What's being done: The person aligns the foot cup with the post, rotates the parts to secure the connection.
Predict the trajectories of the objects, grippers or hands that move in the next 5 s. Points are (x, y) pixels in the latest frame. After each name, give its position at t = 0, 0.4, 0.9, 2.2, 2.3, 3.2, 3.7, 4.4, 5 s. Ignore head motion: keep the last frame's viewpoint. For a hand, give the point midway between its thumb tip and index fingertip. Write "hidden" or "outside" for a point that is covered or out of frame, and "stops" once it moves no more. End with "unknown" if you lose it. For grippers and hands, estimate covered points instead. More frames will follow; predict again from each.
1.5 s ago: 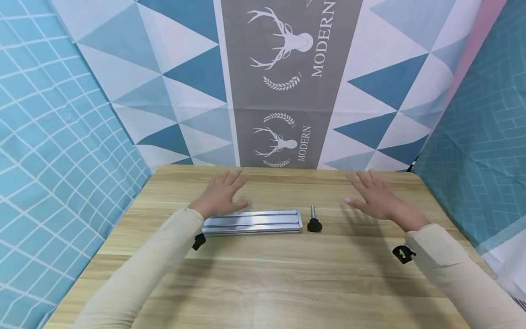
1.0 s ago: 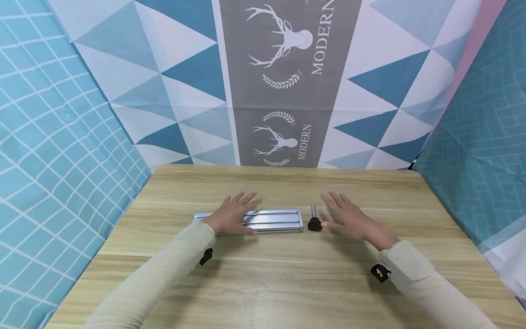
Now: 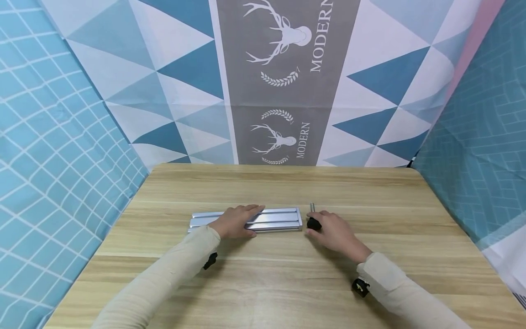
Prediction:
silver aluminum post: (247, 221) (247, 221) (248, 220) (247, 221) (248, 221) (249, 220) (256, 199) (267, 176) (269, 187)
black foot cup with threaded stem: (313, 218) (316, 219) (321, 215) (322, 212) (322, 212) (324, 206) (338, 189) stops
left hand: (256, 222) (256, 222) (256, 222) (256, 223) (256, 224) (257, 222) (261, 199) (263, 180) (268, 189)
right hand: (303, 224) (307, 225) (312, 221) (328, 209) (327, 210) (332, 202) (346, 184) (346, 185) (343, 187)

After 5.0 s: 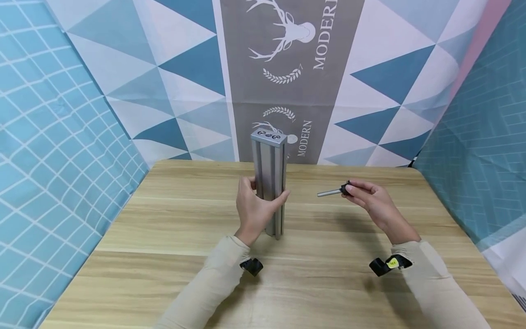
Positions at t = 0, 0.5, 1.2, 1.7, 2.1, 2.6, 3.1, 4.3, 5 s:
silver aluminum post: (270, 185) (279, 186) (273, 186) (272, 190) (280, 194) (285, 192) stops
black foot cup with threaded stem: (338, 191) (336, 190) (337, 190) (337, 190) (337, 188) (341, 173) (346, 127) (304, 114) (298, 111)
left hand: (270, 187) (279, 190) (274, 192) (265, 199) (271, 208) (275, 206) (276, 206) stops
right hand: (345, 186) (344, 185) (343, 185) (344, 185) (344, 182) (349, 166) (359, 114) (302, 99) (287, 103)

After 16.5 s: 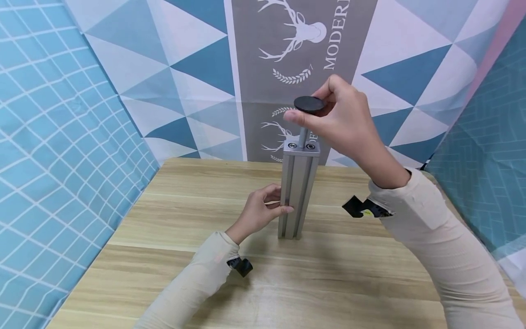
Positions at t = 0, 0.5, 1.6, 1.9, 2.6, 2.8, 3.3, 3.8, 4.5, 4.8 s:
right hand: (299, 110) (299, 101) (300, 101) (301, 107) (295, 101) (296, 103) (300, 108) (298, 103) (301, 104) (300, 98)

